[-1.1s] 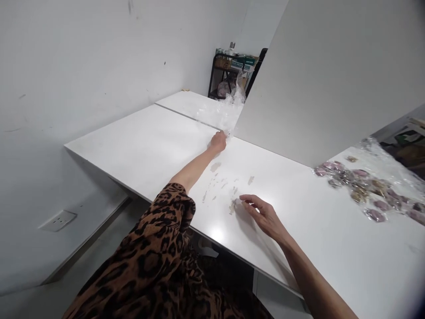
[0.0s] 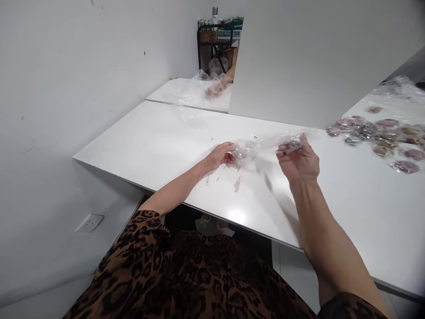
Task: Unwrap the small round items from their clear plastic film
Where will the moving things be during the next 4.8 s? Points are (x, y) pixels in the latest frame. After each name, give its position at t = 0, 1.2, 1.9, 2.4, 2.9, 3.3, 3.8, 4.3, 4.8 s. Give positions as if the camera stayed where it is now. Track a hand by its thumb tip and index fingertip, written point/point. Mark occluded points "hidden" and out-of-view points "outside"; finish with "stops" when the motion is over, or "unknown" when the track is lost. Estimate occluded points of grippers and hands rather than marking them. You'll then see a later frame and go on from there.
clear plastic film: (259, 148) (258, 150) (259, 161) (276, 157) (263, 159) (244, 167) (228, 172) (216, 165) (234, 141)
pink round item: (230, 158) (243, 151) (252, 170) (254, 170) (245, 164) (242, 163) (240, 157) (239, 145) (226, 154)
left hand: (236, 150)/(236, 150) (226, 141)/(222, 137) (249, 181)/(246, 186) (252, 169)/(247, 163) (249, 162)/(239, 159) (244, 151)/(241, 156) (246, 155)/(246, 156) (255, 119)/(252, 123) (284, 25)/(277, 47)
right hand: (297, 134)/(293, 142) (270, 139)/(275, 148) (298, 129)/(299, 139) (349, 120)/(332, 133) unknown

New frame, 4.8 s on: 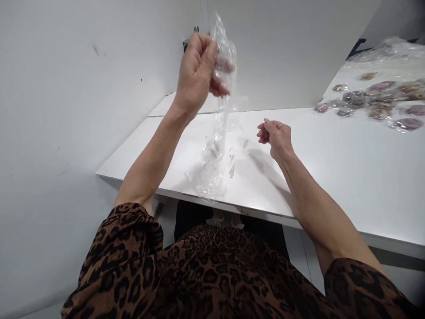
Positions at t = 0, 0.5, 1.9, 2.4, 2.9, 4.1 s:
clear plastic film: (216, 133) (200, 45) (186, 149) (192, 159) (200, 173) (140, 128)
pink round item: (216, 147) (216, 157) hidden hidden hidden hidden
left hand: (213, 40)/(215, 54) (90, 11)/outside (166, 160)/(157, 153) (170, 160)/(169, 163) (191, 170)/(193, 162) (205, 121)/(205, 114)
right hand: (263, 115)/(261, 128) (223, 155)/(226, 142) (363, 83)/(353, 89) (242, 151)/(245, 139) (189, 170)/(196, 167) (342, 101)/(353, 97)

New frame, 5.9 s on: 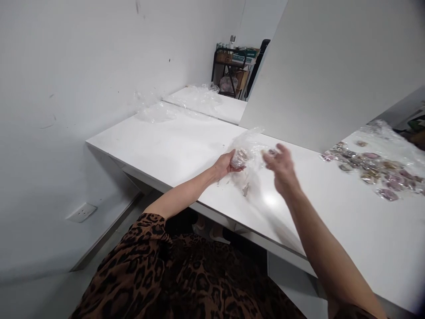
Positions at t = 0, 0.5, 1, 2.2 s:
clear plastic film: (244, 158) (244, 162) (251, 165) (242, 162)
left hand: (236, 150)/(243, 157) (240, 144)/(234, 149) (239, 150)/(239, 155) (221, 134)/(235, 133)
right hand: (264, 152)/(273, 142) (255, 161)/(258, 160) (289, 151)/(286, 153) (256, 163)/(258, 163)

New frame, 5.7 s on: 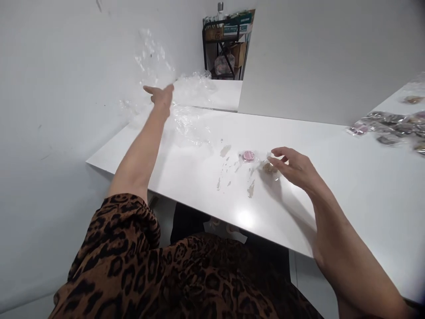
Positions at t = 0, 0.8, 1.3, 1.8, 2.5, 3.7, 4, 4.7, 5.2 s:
clear plastic film: hidden (177, 129) (177, 129) (177, 129) (175, 124) (170, 112) stops
pink round item: (248, 156) (260, 156) hidden hidden hidden hidden hidden hidden hidden
gold round item: (269, 167) (272, 157) (264, 156) hidden hidden hidden hidden hidden hidden
clear plastic film: hidden (230, 114) (230, 114) (230, 114) (230, 114) (265, 155) (271, 146) (291, 150) (288, 159)
right hand: (268, 158)/(269, 155) (268, 156)/(271, 156) (257, 158)/(263, 155) (381, 104)/(398, 104) (247, 183)/(245, 180) (270, 173)/(269, 155) (278, 155)/(283, 155) (320, 137)/(319, 140) (317, 139)/(318, 143)

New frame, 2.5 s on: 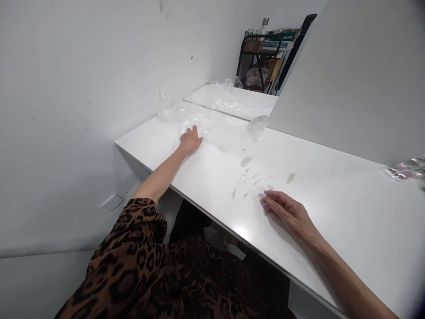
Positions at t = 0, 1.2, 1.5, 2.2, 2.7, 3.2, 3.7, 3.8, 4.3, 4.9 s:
clear plastic film: (203, 124) (200, 112) stops
clear plastic film: (257, 128) (290, 175) (299, 167) (319, 177) (315, 185) (299, 189) (273, 192) (280, 199) (286, 175) (276, 173)
gold round item: hidden hidden hidden (297, 184) (293, 190) (288, 192) (282, 194) (290, 195) (284, 208) (282, 207)
left hand: (202, 139)/(196, 129) (298, 150)/(290, 159) (310, 163)/(299, 149) (286, 164)/(285, 168) (285, 202)/(289, 205) (304, 191)/(292, 187) (301, 153)/(285, 160) (306, 144)/(289, 155) (317, 93)/(316, 111) (326, 89)/(327, 103)
right hand: (267, 199)/(262, 195) (295, 195)/(295, 176) (310, 179)/(313, 180) (359, 171)/(357, 174) (353, 172)/(353, 176) (345, 169)/(348, 177) (330, 175)/(334, 176) (332, 176)/(339, 179) (341, 175)/(344, 171) (279, 218)/(290, 208)

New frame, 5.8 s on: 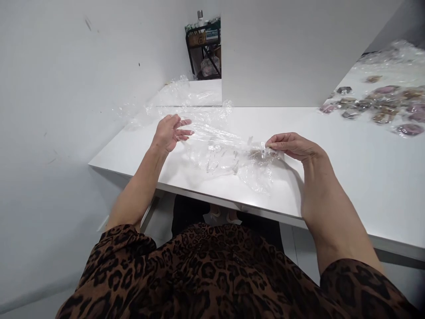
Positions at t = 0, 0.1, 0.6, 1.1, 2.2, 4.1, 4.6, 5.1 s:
clear plastic film: (222, 149) (221, 150) (217, 159) (208, 159) (205, 156) (167, 114) stops
gold round item: (271, 154) (271, 155) (252, 165) (271, 142) hidden hidden hidden hidden
pale gold round item: (256, 153) (253, 155) (242, 152) (242, 152) hidden hidden hidden hidden
clear film bundle with round items: hidden hidden hidden hidden (211, 104) (221, 125) (241, 151) (256, 141)
left hand: (183, 112)/(178, 118) (181, 117)/(175, 123) (186, 141)/(181, 132) (229, 172)/(226, 173) (222, 168)/(220, 171) (223, 125)/(219, 128) (261, 122)/(258, 114) (253, 139)/(252, 142)
right hand: (268, 144)/(272, 141) (264, 148)/(268, 145) (248, 164)/(252, 158) (260, 149)/(268, 146) unknown

